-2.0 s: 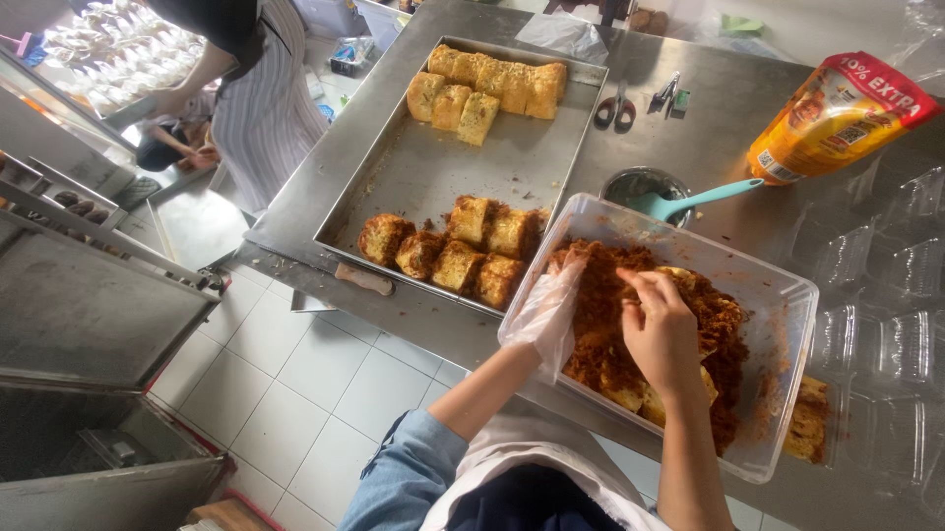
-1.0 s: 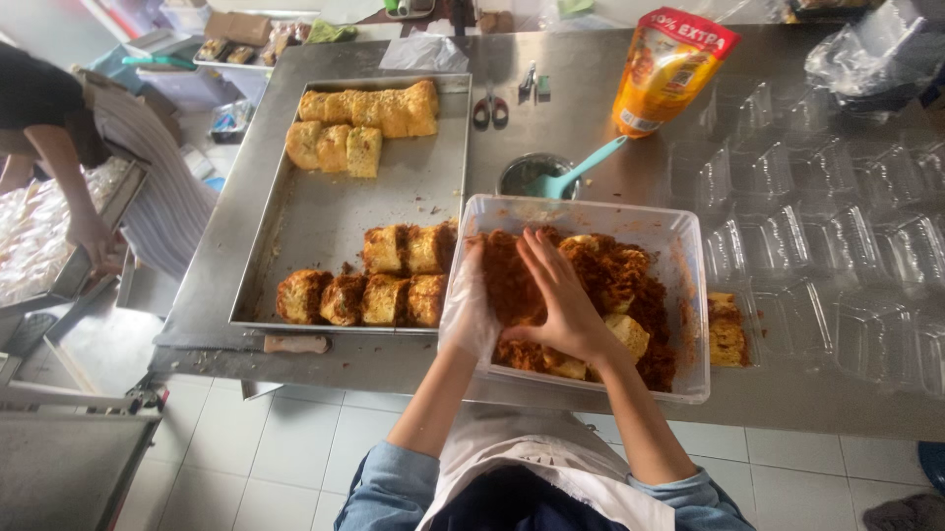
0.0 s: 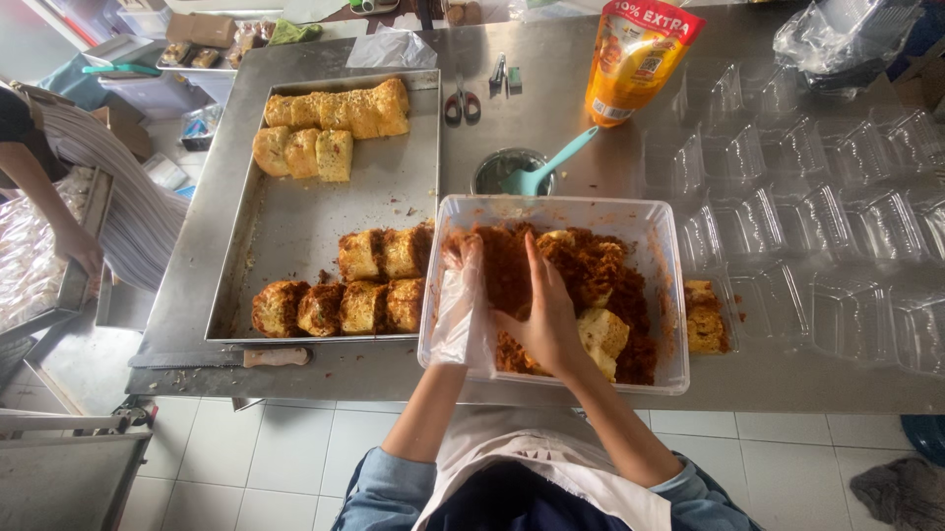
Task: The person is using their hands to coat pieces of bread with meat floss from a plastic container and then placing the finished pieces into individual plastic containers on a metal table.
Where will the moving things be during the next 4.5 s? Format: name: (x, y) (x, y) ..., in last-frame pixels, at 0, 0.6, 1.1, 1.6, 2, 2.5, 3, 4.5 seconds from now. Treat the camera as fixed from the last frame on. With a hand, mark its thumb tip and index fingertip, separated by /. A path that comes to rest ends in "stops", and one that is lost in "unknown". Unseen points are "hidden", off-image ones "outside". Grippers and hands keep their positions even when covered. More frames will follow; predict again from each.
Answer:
floss-coated bread roll: (503, 271) (495, 268) (489, 271) (458, 277) (449, 276) (481, 266) (483, 275) (464, 279)
left hand: (485, 265)/(477, 237) (450, 250)/(486, 241) (452, 249)/(479, 240) (409, 252)/(447, 242) (405, 254)/(444, 243) (450, 238)/(467, 232) (453, 241)/(471, 238) (442, 256)/(450, 253)
right hand: (487, 315)/(533, 239) (504, 318)/(507, 251) (508, 295)/(528, 237) (485, 273)/(476, 247) (483, 244)/(470, 238) (488, 237)/(484, 222) (482, 250)/(477, 235) (496, 237)/(503, 221)

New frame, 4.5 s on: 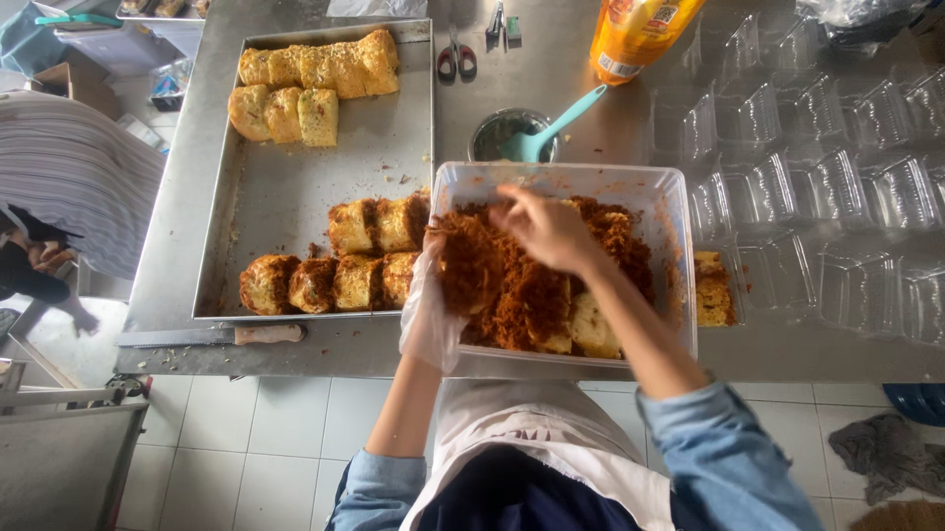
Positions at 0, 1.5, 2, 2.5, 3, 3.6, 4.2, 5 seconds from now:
floss-coated bread roll: (467, 263) (482, 259) (477, 262) (472, 258) (474, 256) (480, 254) (483, 256) (487, 260)
left hand: (444, 238)/(452, 233) (465, 260)/(466, 252) (461, 263)/(464, 242) (449, 259)/(451, 243) (460, 256)/(464, 250) (462, 245)/(452, 235) (456, 247)/(457, 235) (462, 249)/(481, 235)
right hand: (501, 216)/(507, 198) (501, 254)/(495, 240) (507, 269)/(507, 255) (486, 302)/(481, 295) (496, 259)/(494, 249) (507, 279)/(484, 236) (482, 264)/(484, 229) (479, 261)/(502, 194)

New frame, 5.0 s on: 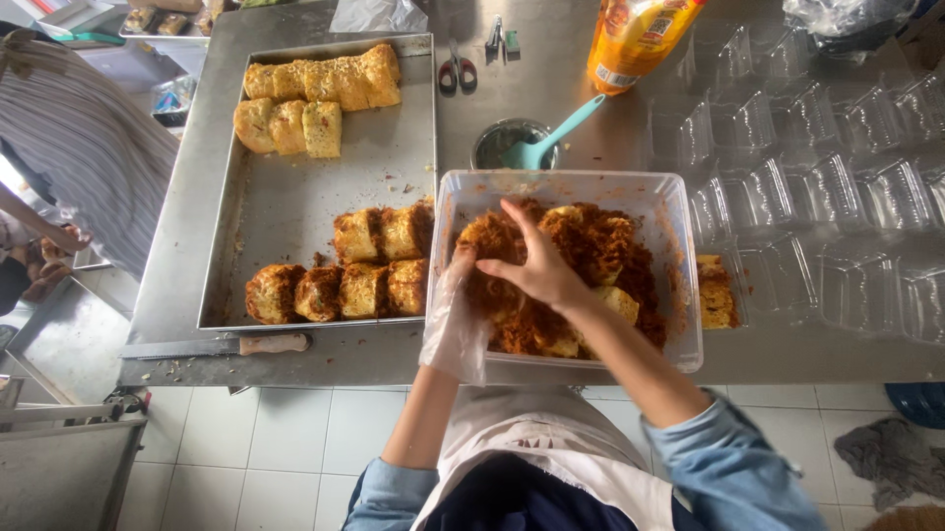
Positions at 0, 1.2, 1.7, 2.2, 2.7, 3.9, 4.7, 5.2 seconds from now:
floss-coated bread roll: (492, 263) (496, 269) (508, 280) (506, 284) (503, 284) (504, 285) (497, 280) (485, 267)
left hand: (468, 251)/(485, 238) (464, 254)/(473, 239) (480, 256)/(497, 245) (481, 262)/(495, 246) (479, 262)/(488, 247) (481, 258)/(497, 254) (482, 260)/(482, 250) (460, 258)/(462, 250)
right hand: (484, 263)/(505, 198) (500, 238)/(523, 230) (531, 242)/(509, 226) (518, 223)/(519, 203) (505, 245)/(503, 234) (500, 281)/(494, 268) (493, 243)/(482, 238) (494, 313)/(495, 304)

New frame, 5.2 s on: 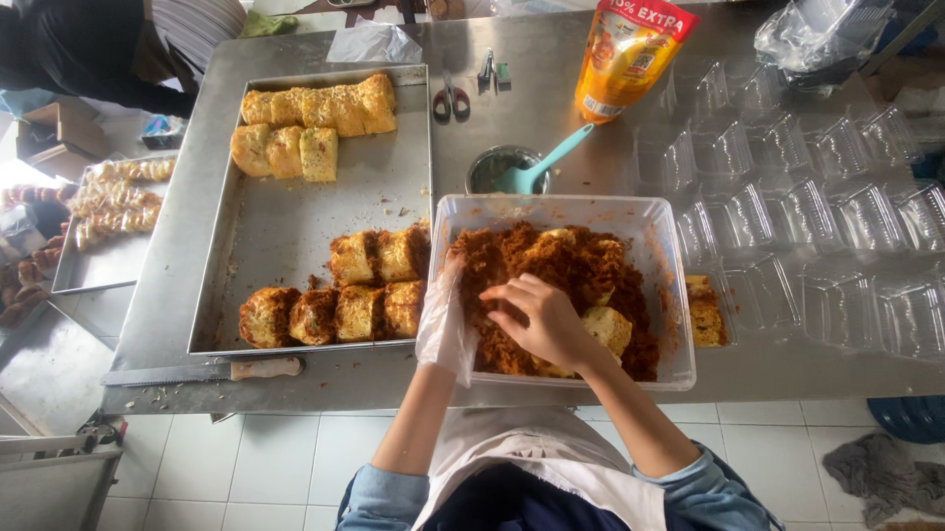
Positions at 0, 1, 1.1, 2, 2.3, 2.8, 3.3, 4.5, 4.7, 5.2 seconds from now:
floss-coated bread roll: (477, 273) (476, 271) (477, 271) (515, 253) (628, 241) (729, 268) (732, 279) (754, 274) stops
left hand: (453, 263)/(454, 257) (457, 264)/(453, 251) (453, 267)/(462, 251) (487, 258)/(496, 243) (506, 259)/(490, 242) (496, 275)/(491, 260) (494, 286)/(491, 262) (517, 313)/(514, 297) (544, 311)/(556, 281) (537, 281)/(542, 260)
right hand: (487, 317)/(488, 308) (485, 287)/(484, 260) (480, 294)/(479, 256) (511, 286)/(526, 217) (649, 256)/(647, 206) (722, 279)/(760, 231) (723, 285)/(742, 257) (603, 311)/(595, 300) (609, 311)/(603, 299) (655, 316)/(652, 293)

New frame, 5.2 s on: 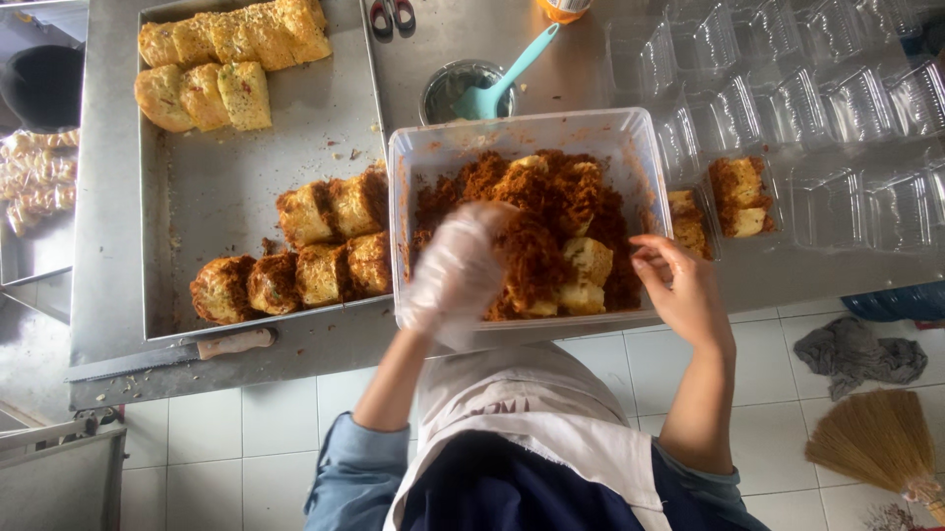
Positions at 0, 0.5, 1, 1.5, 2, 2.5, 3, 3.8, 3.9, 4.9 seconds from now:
left hand: (504, 241)/(508, 213) (466, 228)/(453, 241) (555, 226)/(540, 244) (554, 232)/(563, 217) (521, 249)/(532, 240) (493, 230)/(523, 188) (507, 141)/(510, 138) (477, 222)/(476, 212) (491, 208)/(480, 213) (514, 204)/(521, 181)
right hand: (636, 262)/(632, 237) (640, 242)/(636, 227) (642, 246)/(640, 234) (629, 244)/(633, 224) (583, 267)/(584, 238) (550, 266)/(558, 233) (548, 155)/(547, 143) (541, 206)/(535, 193) (543, 184)/(542, 169) (522, 166)/(513, 154)

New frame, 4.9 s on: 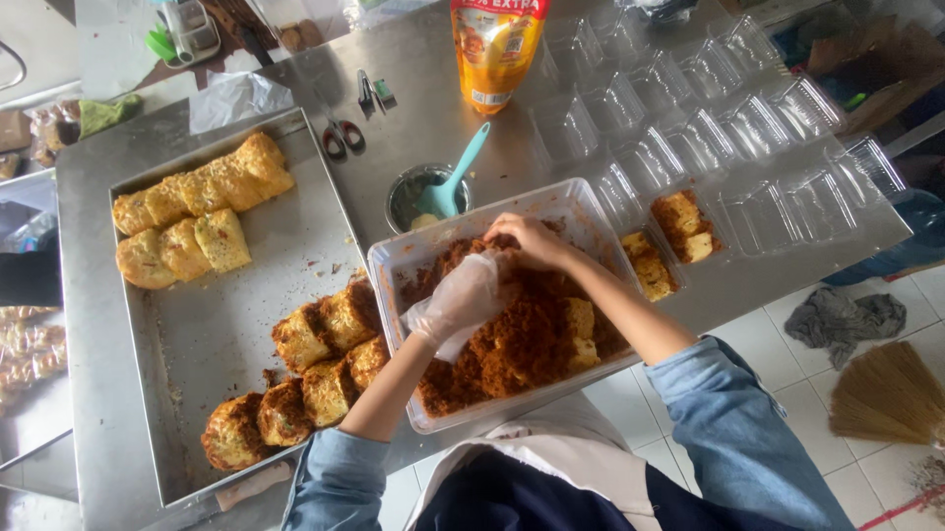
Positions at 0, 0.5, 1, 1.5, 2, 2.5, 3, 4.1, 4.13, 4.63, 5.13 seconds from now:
floss-coated bread roll: (495, 258) (526, 240) (525, 241) (510, 250) (498, 249) (508, 248) (478, 264) (479, 264) (482, 264) (496, 262) (450, 290)
left hand: (503, 289)/(503, 266) (495, 252)/(491, 240) (492, 237)/(506, 221) (494, 267)/(475, 240) (484, 255)/(483, 238) (516, 320)/(511, 222) (508, 269)/(471, 236) (480, 288)/(446, 240) (481, 288)/(451, 241) (485, 281)/(490, 264) (445, 333)/(449, 284)
right hand: (497, 249)/(486, 240) (548, 269)/(538, 248) (569, 254)/(558, 242) (570, 244)/(558, 235) (511, 231)/(505, 234) (516, 204)/(514, 202) (512, 212)/(510, 208) (523, 291)/(513, 192) (521, 291)/(516, 189) (519, 295)/(515, 189) (485, 277)/(449, 247)

